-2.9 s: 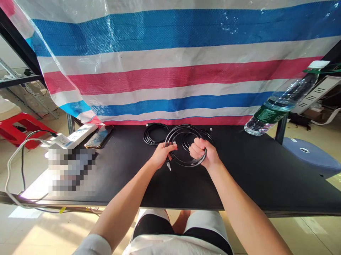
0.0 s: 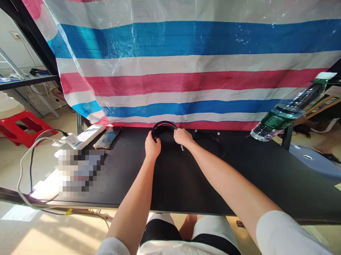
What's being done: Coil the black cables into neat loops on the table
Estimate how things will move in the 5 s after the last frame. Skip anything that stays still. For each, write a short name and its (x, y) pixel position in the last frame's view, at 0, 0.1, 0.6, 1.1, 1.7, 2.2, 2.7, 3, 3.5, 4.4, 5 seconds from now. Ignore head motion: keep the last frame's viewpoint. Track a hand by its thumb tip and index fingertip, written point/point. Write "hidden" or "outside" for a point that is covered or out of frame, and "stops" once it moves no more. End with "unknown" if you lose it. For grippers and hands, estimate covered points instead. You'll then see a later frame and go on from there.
black USB cable: (208, 145) (208, 145) (208, 145) (208, 145) (208, 145) (208, 145) (208, 145) (209, 145) (222, 147) (214, 148) (185, 155)
left hand: (157, 139)/(152, 131) (158, 140)/(151, 132) (164, 141)/(156, 134) (171, 148)/(172, 143) (168, 146)/(174, 143) (168, 146)/(174, 141) (170, 147)/(168, 135) (166, 141)/(164, 134) (183, 147)/(178, 134) (177, 147)/(177, 148) (168, 145)/(166, 141)
right hand: (175, 132)/(175, 135) (173, 134)/(173, 136) (174, 134)/(175, 133) (176, 132)/(175, 129) (173, 137)/(171, 132) (202, 138)/(197, 135) (222, 144)/(223, 140) (220, 148)/(219, 148) (230, 138)/(230, 138) (278, 138)/(267, 139) (206, 149)/(203, 144)

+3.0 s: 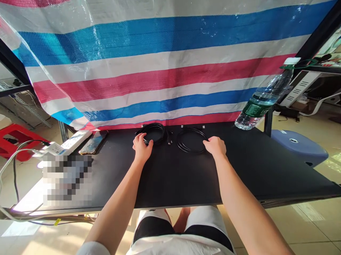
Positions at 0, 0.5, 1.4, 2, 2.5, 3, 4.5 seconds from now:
black USB cable: (192, 140) (197, 141) (190, 143) (166, 152) (173, 139) (179, 140) (170, 137)
left hand: (150, 141)/(147, 134) (165, 145)/(159, 132) (158, 145)/(157, 146) (148, 144)/(145, 141) (128, 137)/(128, 138) (116, 139)/(115, 141) (133, 130)/(135, 140)
right hand: (203, 141)/(204, 142) (205, 131)/(207, 131) (250, 126)/(240, 129) (190, 144)/(187, 139) (221, 127)/(223, 134) unknown

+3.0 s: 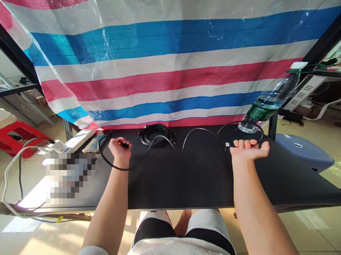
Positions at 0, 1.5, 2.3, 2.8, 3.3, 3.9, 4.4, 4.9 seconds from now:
black USB cable: (182, 142) (174, 139) (170, 146) (183, 147) (187, 146) (180, 148) (175, 150) (161, 147)
left hand: (121, 139)/(120, 141) (137, 131)/(139, 141) (148, 136)/(145, 148) (158, 142)/(157, 153) (168, 145)/(158, 155) (168, 146)/(163, 155) (168, 143)/(162, 156) (153, 137)/(147, 143)

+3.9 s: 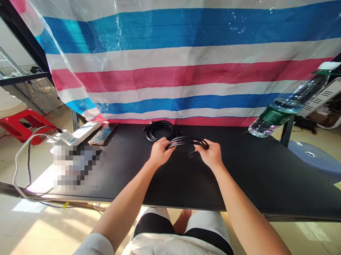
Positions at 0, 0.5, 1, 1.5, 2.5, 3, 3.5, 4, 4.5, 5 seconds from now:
black USB cable: (186, 146) (181, 148) (166, 144) (161, 129) (182, 133) (204, 131) (204, 131) (204, 131) (204, 131) (205, 128)
coiled black cable bundle: (160, 132) (160, 132) (160, 132) (160, 132) (181, 135) (204, 133) stops
left hand: (175, 143)/(169, 152) (175, 141)/(168, 153) (159, 133)/(153, 139) (153, 137)/(147, 128) (145, 136)/(144, 133) (147, 136)/(147, 133) (155, 139)/(154, 141) (156, 140)/(157, 142) (159, 144)/(160, 147) (161, 144)/(162, 147)
right hand: (190, 142)/(197, 151) (185, 144)/(193, 152) (177, 138)/(180, 142) (170, 127)/(171, 130) (183, 148)/(188, 145) (214, 138)/(211, 128) (226, 135)/(226, 139) (214, 139)/(216, 143) (212, 137)/(216, 144) (214, 133)/(217, 136)

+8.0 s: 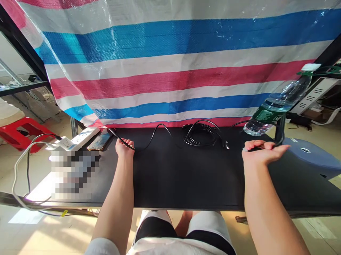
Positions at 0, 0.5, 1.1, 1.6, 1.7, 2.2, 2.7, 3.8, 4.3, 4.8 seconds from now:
black USB cable: (184, 132) (181, 138) (188, 137) (194, 139) (195, 139) (178, 139) (183, 143) (164, 141) (163, 138) (158, 134)
left hand: (122, 137)/(121, 141) (148, 134)/(149, 136) (151, 137)/(153, 143) (159, 137)/(160, 144) (161, 139)/(164, 144) (163, 139)/(162, 150) (176, 142)/(171, 146) (156, 137)/(154, 138) (154, 136)/(153, 137) (160, 142)/(154, 136)
right hand: (288, 139)/(266, 148) (205, 135)/(205, 138) (201, 146)/(210, 148) unknown

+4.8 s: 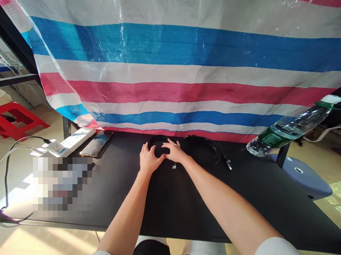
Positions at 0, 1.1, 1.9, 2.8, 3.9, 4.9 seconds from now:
black USB cable: hidden (203, 149) (205, 147) (193, 140) (190, 137) (185, 145)
left hand: (161, 154)/(155, 146) (164, 157)/(161, 145) (170, 155)/(166, 145) (158, 142)/(156, 143) (121, 136)/(124, 147) (145, 141)/(147, 148)
right hand: (162, 156)/(158, 148) (217, 149)/(216, 148) (218, 147)/(214, 145) (226, 153)/(227, 148) (270, 163)/(258, 170) (205, 153)/(219, 159)

